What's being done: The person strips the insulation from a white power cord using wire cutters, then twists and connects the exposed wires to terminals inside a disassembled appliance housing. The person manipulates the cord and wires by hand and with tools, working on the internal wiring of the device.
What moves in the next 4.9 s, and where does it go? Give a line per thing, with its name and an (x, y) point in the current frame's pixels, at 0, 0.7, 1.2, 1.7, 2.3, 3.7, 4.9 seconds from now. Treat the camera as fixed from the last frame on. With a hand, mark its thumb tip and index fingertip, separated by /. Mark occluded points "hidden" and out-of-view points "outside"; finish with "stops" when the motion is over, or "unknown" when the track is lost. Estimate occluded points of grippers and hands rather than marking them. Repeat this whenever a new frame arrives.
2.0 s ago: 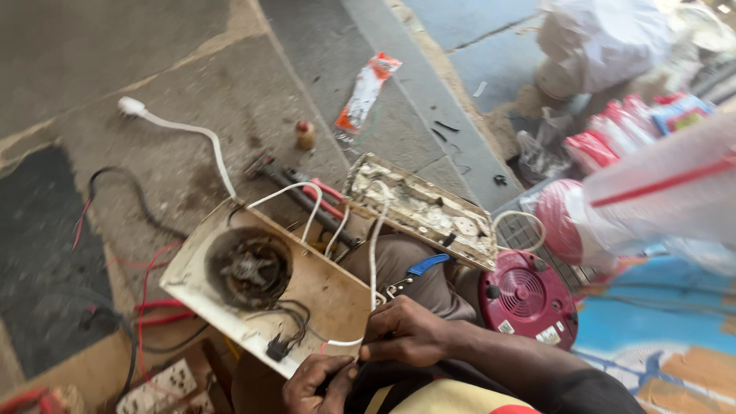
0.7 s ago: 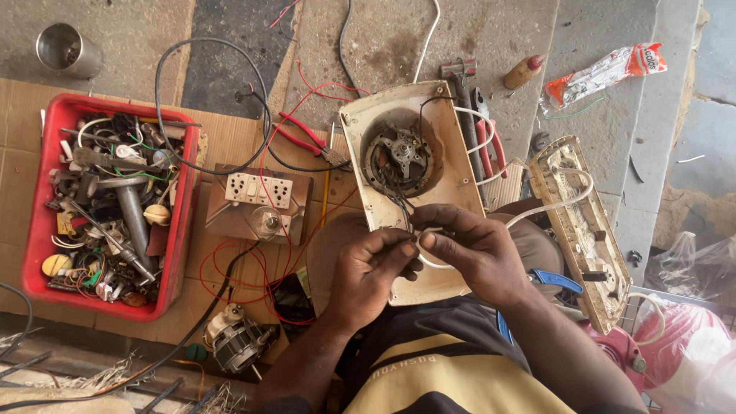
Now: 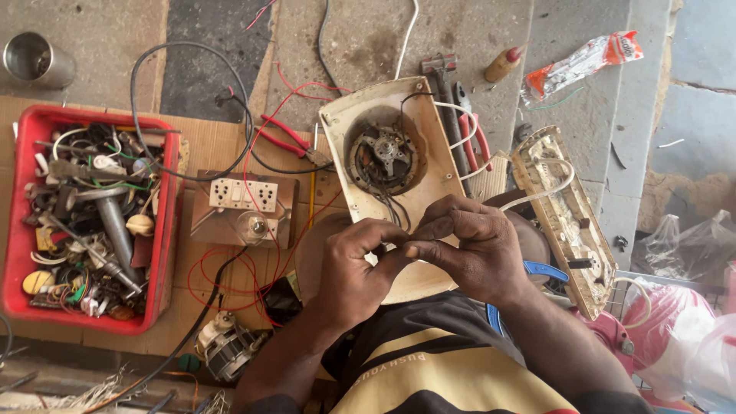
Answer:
white power cord: (517, 202) (507, 215) (503, 228) (501, 231) (508, 229) (510, 218) (507, 203)
left hand: (414, 250)/(407, 241) (370, 251)/(364, 233) (309, 299)/(298, 283) (291, 315)/(277, 298) (292, 313)/(275, 299) (280, 293)/(261, 279) (344, 223)/(340, 214)
right hand: (409, 255)/(419, 242) (408, 271)/(404, 262) (413, 299)/(409, 292) (409, 296)/(406, 290) (411, 289)/(408, 279) (410, 241)/(411, 235) (419, 236)/(414, 230)

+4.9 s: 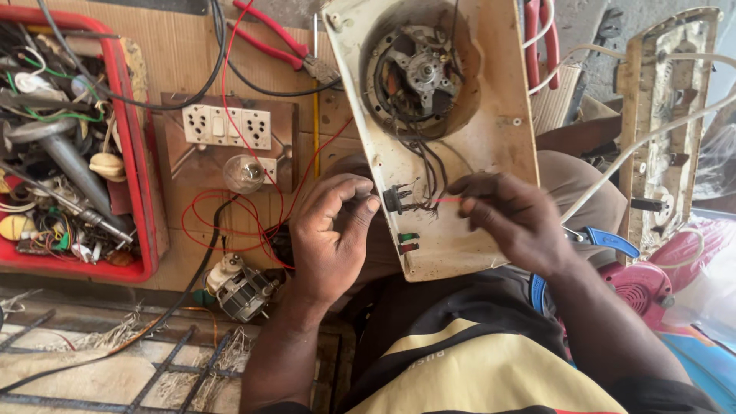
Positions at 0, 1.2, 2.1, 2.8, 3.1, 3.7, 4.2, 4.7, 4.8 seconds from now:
cream appliance housing with motor: (437, 129) (437, 129) (437, 129) (437, 129) (430, 131) (431, 142) (427, 146) stops
white power cord: (604, 178) (594, 166) (591, 168) (593, 172) (588, 174) (566, 194) (552, 196) (546, 197) (546, 197)
left hand: (372, 201)/(367, 189) (343, 210)/(340, 203) (396, 199)/(393, 175) (406, 185)/(418, 167) (409, 193)/(420, 171) (412, 190)/(422, 178) (416, 195)/(422, 184) stops
right hand: (467, 209)/(460, 199) (447, 194)/(448, 189) (426, 197)/(425, 187) (429, 194)/(427, 173) (423, 192)/(425, 166) (427, 232)/(418, 213) (422, 238)/(400, 206) (417, 240)/(393, 201) (416, 242)/(391, 201)

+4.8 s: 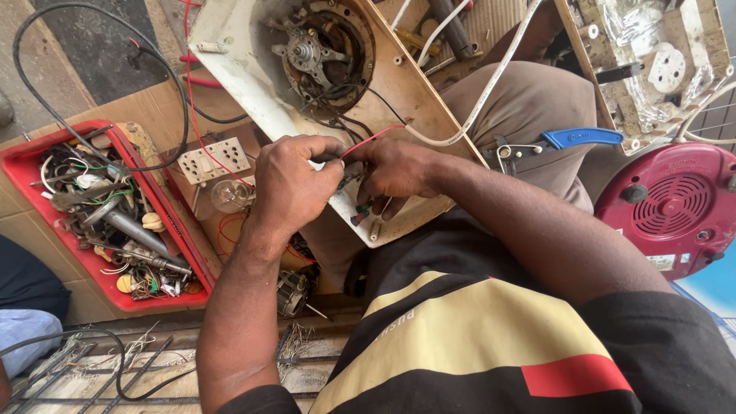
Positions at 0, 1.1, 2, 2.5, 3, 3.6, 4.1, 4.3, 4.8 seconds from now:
cream appliance housing with motor: (337, 106) (337, 109) (314, 96) (323, 98) stops
white power cord: (477, 109) (475, 92) (446, 99) (449, 83) (446, 77) (443, 76) (455, 65) (458, 63) (461, 62)
right hand: (364, 202)/(340, 170) (355, 155)/(351, 146) (345, 172)/(350, 179) (343, 168)/(354, 174) (341, 168)/(350, 171) (340, 165)/(349, 169) (342, 162)/(352, 166) (340, 160)/(350, 165) (346, 165)/(354, 169)

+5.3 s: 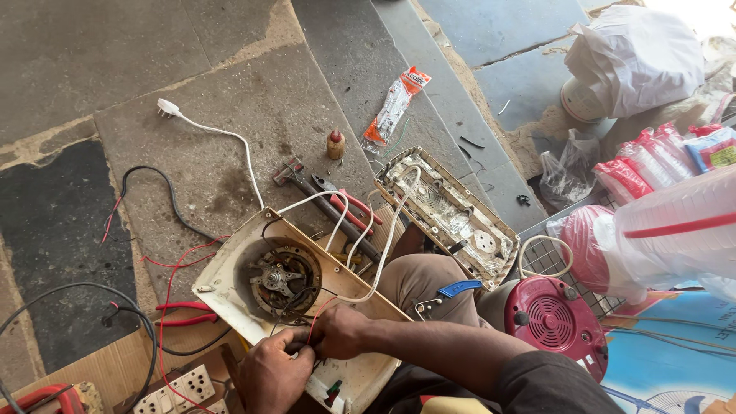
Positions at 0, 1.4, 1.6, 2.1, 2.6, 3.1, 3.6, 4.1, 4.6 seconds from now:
cream appliance housing with motor: (299, 308) (308, 299) (310, 293) (313, 289) (315, 292) (313, 291) (309, 291) (302, 293) (307, 289)
white power cord: (381, 265) (396, 251) (392, 252) (389, 254) (388, 256) (390, 253) (394, 251) (395, 253) (389, 252)
left hand: (308, 349)/(309, 334) (318, 317)/(319, 305) (318, 313)/(321, 300) (317, 311)/(326, 297) (319, 309)/(326, 299) (327, 301)/(320, 292) (331, 301)/(325, 296) (353, 293)/(341, 294) (343, 280)/(329, 274)
right hand: (315, 355)/(314, 351) (329, 350)/(327, 345) (332, 346)/(326, 341) (334, 343)/(331, 340) (330, 347)/(328, 340) (332, 346)/(325, 342) (330, 345)/(321, 341) (324, 346)/(312, 344) (328, 340)/(322, 338)

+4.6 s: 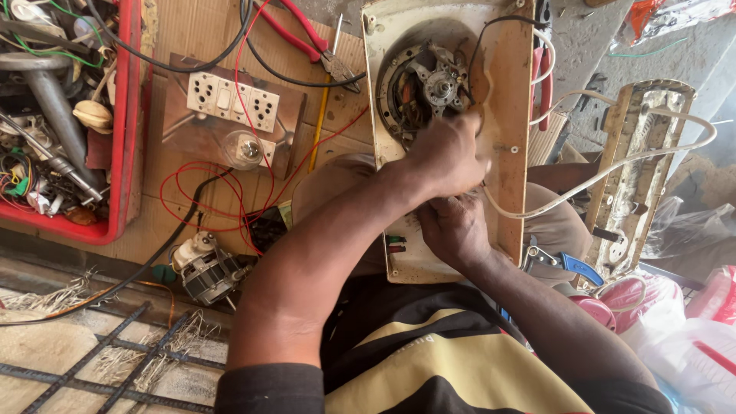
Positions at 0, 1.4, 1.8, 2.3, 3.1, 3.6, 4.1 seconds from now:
cream appliance housing with motor: (449, 140) (452, 144) (427, 137) (410, 116) (413, 112) (409, 104) (406, 98)
white power cord: (569, 193) (579, 191) (564, 180) (528, 163) (515, 167) (494, 162) (483, 161)
left hand: (482, 165)/(468, 142) (401, 254)/(383, 209) (328, 224)/(326, 183) (349, 205)/(339, 186) (356, 186)/(344, 186) (354, 187)/(337, 184) (344, 185)/(335, 182)
right hand: (420, 203)/(418, 197) (449, 194)/(442, 183) (432, 197)/(428, 182) (390, 186)/(385, 169) (375, 191)/(379, 166) (343, 157)/(344, 154) (340, 146)/(342, 149)

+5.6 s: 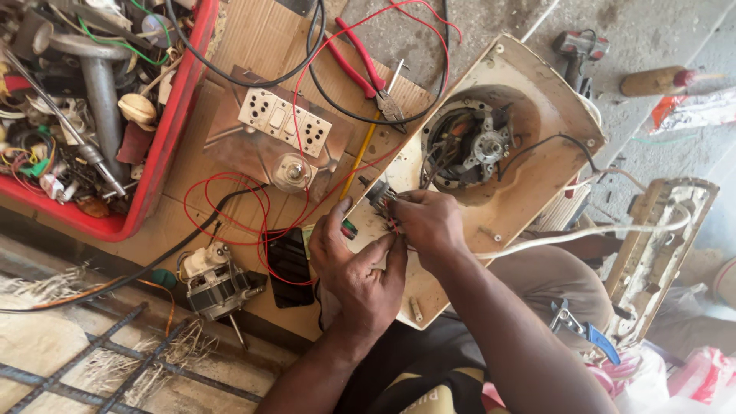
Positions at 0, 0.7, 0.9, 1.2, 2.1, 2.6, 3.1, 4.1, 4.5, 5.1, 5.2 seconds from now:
cream appliance housing with motor: (474, 178) (480, 185) (480, 185) (479, 185) (470, 202) (481, 199) stops
white power cord: (546, 240) (557, 248) (552, 250) (553, 249) (574, 258) (556, 261) (553, 255) (553, 252) (548, 260) (544, 256) (543, 255)
left hand: (401, 243)/(392, 236) (412, 249)/(402, 235) (395, 248)/(395, 230) (393, 247)/(389, 235) (395, 249)/(379, 231) (396, 252)/(383, 235) (395, 251)/(383, 234) (388, 248)/(381, 235) stops
right hand: (392, 201)/(390, 205) (401, 213)/(394, 205) (398, 217)/(391, 206) (398, 216)/(388, 210) (387, 198)/(400, 207) (408, 222)/(401, 208) (400, 217)/(404, 207) (398, 205)/(392, 211) (404, 230)/(403, 220) (396, 222)/(397, 210) (395, 219)/(395, 208)

